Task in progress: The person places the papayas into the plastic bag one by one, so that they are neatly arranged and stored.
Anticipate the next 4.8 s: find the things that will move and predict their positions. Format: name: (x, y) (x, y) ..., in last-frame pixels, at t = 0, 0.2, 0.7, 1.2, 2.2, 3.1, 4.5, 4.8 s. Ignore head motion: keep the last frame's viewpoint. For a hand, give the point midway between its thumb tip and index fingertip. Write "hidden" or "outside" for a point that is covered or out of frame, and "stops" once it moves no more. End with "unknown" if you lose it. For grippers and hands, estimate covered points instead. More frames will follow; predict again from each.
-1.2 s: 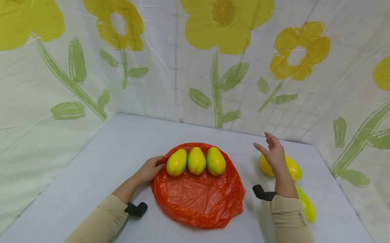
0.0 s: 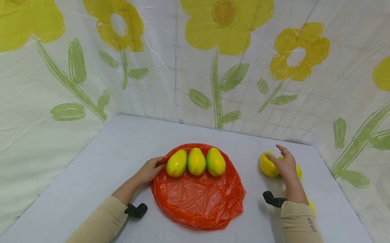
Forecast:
yellow papaya: (269, 165) (269, 165) (266, 163) (262, 161) (262, 161) (266, 154) (244, 156) (231, 160)
right hand: (270, 149) (268, 151) (261, 154) (258, 155) (259, 155) (264, 146) (245, 146) (230, 151)

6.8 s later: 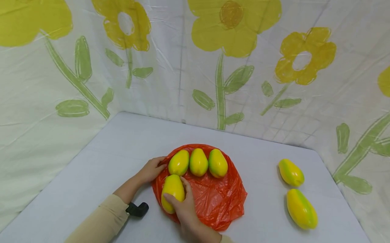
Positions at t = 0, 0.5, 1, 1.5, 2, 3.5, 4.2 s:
right hand: (170, 184) (172, 184) (172, 184) (181, 184) (207, 176) (313, 185) (309, 194)

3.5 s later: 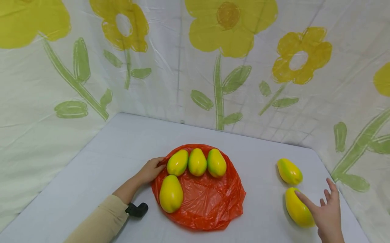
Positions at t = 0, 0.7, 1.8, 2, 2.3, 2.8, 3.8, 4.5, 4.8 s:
yellow papaya with green stripe: (300, 207) (300, 207) (300, 207) (299, 207) (299, 207) (300, 206) (287, 193) (248, 183) (235, 179)
right hand: (312, 184) (307, 193) (294, 196) (293, 196) (294, 196) (295, 195) (284, 183) (246, 173) (235, 169)

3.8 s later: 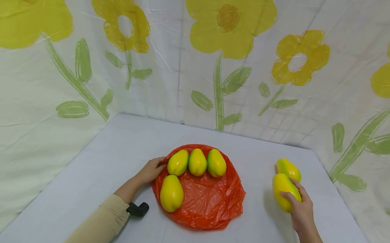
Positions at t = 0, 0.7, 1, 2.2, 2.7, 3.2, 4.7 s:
yellow papaya with green stripe: (286, 192) (248, 183) (236, 178) (200, 182) (197, 188) (195, 193) (195, 193)
right hand: (284, 183) (246, 173) (234, 169) (200, 171) (196, 177) (194, 182) (198, 179)

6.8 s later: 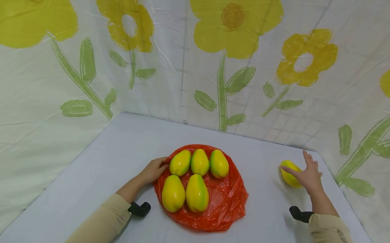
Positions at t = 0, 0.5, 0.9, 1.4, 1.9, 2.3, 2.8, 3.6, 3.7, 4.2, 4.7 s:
yellow papaya with green stripe: (292, 174) (292, 174) (290, 173) (289, 172) (289, 172) (288, 171) (292, 168) (282, 166) (280, 167) (264, 171) (251, 177)
right hand: (293, 159) (292, 161) (286, 166) (286, 169) (286, 169) (285, 168) (289, 163) (279, 160) (276, 161) (260, 165) (247, 169)

